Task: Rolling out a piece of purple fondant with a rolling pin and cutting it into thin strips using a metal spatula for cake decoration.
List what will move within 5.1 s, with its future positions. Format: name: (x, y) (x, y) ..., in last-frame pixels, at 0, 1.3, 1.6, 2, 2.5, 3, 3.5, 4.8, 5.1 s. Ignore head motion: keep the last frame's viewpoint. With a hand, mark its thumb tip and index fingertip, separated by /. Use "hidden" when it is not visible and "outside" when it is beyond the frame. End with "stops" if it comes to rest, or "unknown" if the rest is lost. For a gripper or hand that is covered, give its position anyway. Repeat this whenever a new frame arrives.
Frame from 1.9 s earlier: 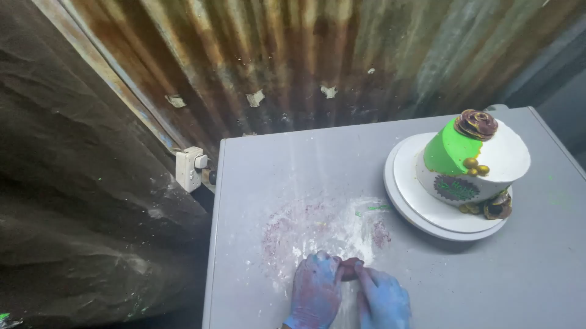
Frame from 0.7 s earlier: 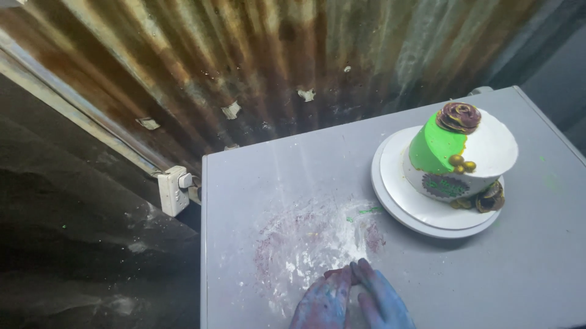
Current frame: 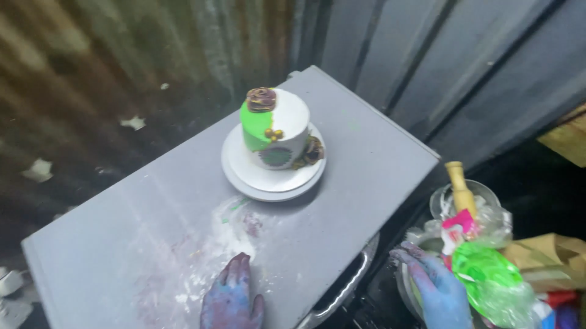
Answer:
purple fondant: (242, 260) (231, 261) (235, 263) (236, 265) (236, 265) (236, 265) (240, 276) (234, 274) (234, 274)
wooden rolling pin: (462, 196) (504, 182) (540, 157) (425, 215) (254, 302) (296, 251) (294, 243) (232, 283) (235, 293)
left hand: (260, 298)/(244, 255) (237, 285)/(235, 259) (249, 284)/(247, 262) (246, 292)/(250, 285) outside (177, 272)/(185, 251) (216, 267)/(221, 276) (176, 270)/(157, 258) (189, 297)/(170, 278)
right hand: (409, 262)/(400, 250) (492, 173)/(495, 175) (537, 141)/(554, 141) unknown

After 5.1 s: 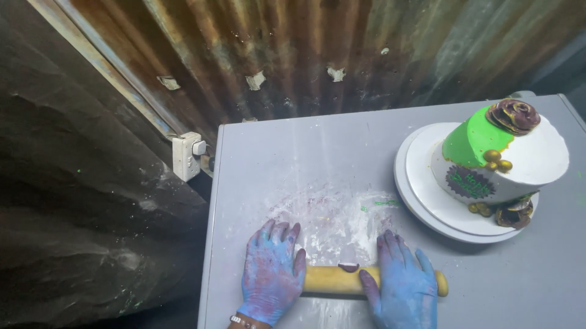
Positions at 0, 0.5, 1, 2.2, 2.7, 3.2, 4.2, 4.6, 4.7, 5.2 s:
purple fondant: (349, 269) (357, 294) (354, 279) (352, 245) hidden hidden (335, 258) (344, 262) stops
wooden rolling pin: (342, 281) (349, 288) (354, 297) (391, 302) (353, 261) (347, 267) (343, 278) (368, 311) (376, 310) (343, 287)
left hand: (304, 252)/(297, 225) (356, 323)/(365, 280) (355, 272)/(354, 283) (348, 250)/(348, 251) (306, 227)/(303, 234) (327, 234)/(329, 204) (311, 266)/(308, 235) (332, 267)/(332, 254) (328, 268)/(333, 260) (304, 266)/(299, 240)
right hand: (365, 273)/(381, 240) (369, 312)/(375, 269) (376, 321)/(382, 277) outside/(424, 288) (364, 282)/(382, 250) (363, 269)/(387, 247) (346, 297)/(363, 263) outside/(383, 293) outside/(395, 295) (360, 271)/(366, 250)

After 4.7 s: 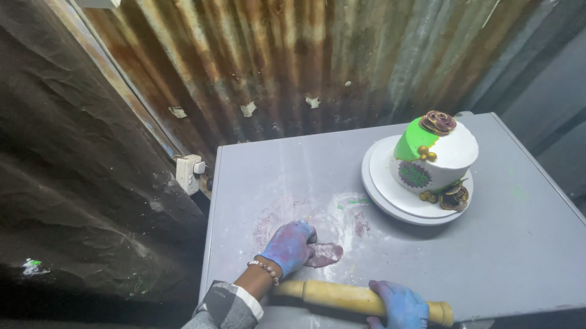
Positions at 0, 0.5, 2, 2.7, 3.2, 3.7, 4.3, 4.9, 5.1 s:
purple fondant: (324, 254) (324, 259) (324, 259) (324, 259) (324, 259) (324, 259) (324, 259) (323, 278) (324, 272)
wooden rolling pin: (357, 300) (324, 272) (321, 267) (367, 293) (324, 279) (326, 258) (321, 290) (394, 300) (399, 293)
left hand: (309, 254)/(314, 248) (290, 254)/(286, 234) (292, 243)/(286, 222) (301, 242)/(294, 260) (300, 246)/(299, 224) (309, 220)/(300, 197) (295, 289)/(294, 256) (313, 276)/(322, 244) (326, 297)/(322, 257)
right hand: (370, 325)/(372, 284) (339, 259)/(343, 242) (327, 270)/(340, 240) (381, 316)/(388, 279) (327, 292)/(342, 261) (333, 255)/(353, 226) (335, 308)/(340, 285) outside/(430, 305) outside/(435, 304)

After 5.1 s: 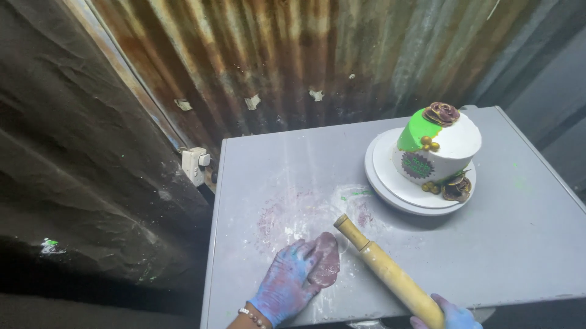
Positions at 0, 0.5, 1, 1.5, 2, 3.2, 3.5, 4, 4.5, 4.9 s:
purple fondant: (325, 260) (346, 256) (346, 256) (346, 256) (346, 256) (346, 256) (346, 256) (351, 261) (350, 249) (350, 249)
wooden rolling pin: (399, 282) (379, 267) (354, 267) (350, 282) (352, 273) (353, 269) (349, 282) (404, 263) (351, 271) (355, 247)
left hand: (327, 284)/(323, 246) (314, 250)/(313, 245) (320, 241)/(314, 217) (319, 253)/(313, 223) (320, 254)/(311, 222) (319, 250)/(310, 218) (315, 281)/(308, 250) (331, 265)/(335, 255) (324, 249)/(319, 221) (334, 215)/(325, 188)
right hand: (411, 320)/(435, 293) (396, 301)/(412, 269) (371, 275)/(387, 246) (363, 297)/(389, 265) (366, 296)/(387, 260) (367, 291)/(386, 258) (376, 310)/(386, 273) (424, 300)/(440, 267) (365, 289)/(383, 258) (372, 244)/(396, 222)

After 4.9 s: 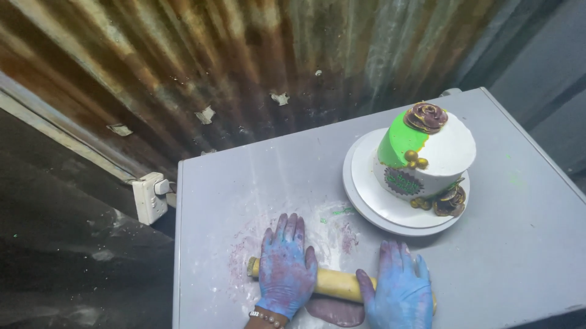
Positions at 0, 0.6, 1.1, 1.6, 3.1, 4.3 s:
purple fondant: (336, 308) (336, 308) (336, 308) (343, 316) (302, 291) (302, 291)
wooden rolling pin: (341, 285) (339, 278) outside (412, 302) (306, 179) (289, 170)
left hand: (313, 250)/(299, 219) (318, 248)/(300, 214) outside/(296, 305) outside/(340, 328) (296, 240)/(287, 216) (285, 203)/(267, 183)
right hand: (361, 275)/(385, 246) (357, 272)/(384, 246) outside/(378, 328) outside/(464, 319) (313, 220)/(323, 206) outside

